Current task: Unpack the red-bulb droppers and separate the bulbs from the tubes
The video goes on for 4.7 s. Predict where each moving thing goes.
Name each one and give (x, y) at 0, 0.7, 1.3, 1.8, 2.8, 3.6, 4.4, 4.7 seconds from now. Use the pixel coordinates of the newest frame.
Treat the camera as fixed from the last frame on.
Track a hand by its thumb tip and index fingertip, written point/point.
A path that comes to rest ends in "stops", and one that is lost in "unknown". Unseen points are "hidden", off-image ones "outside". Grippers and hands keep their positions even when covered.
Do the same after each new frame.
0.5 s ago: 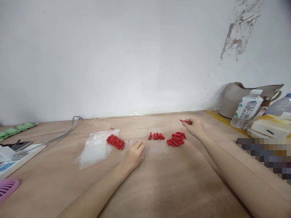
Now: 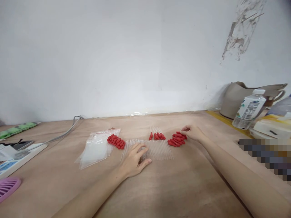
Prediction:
clear glass tube: (158, 130) (158, 129) (158, 125) (158, 161) (159, 166) (145, 149) hidden hidden
red rubber bulb: (161, 136) (161, 134) (163, 132) hidden hidden (185, 123) (184, 128) (184, 127)
left hand: (149, 159)/(150, 149) (145, 158)/(148, 149) (145, 158)/(149, 150) (151, 162)/(157, 156) (152, 168)/(157, 166) (141, 147)/(145, 143) (148, 157)/(151, 148) (148, 157)/(151, 149)
right hand: (181, 132)/(183, 133) (163, 132)/(165, 134) (161, 129)/(164, 133) (166, 161)/(163, 159) (166, 167)/(162, 166) (184, 125)/(184, 125) (181, 129)/(181, 130) (181, 126)/(180, 128)

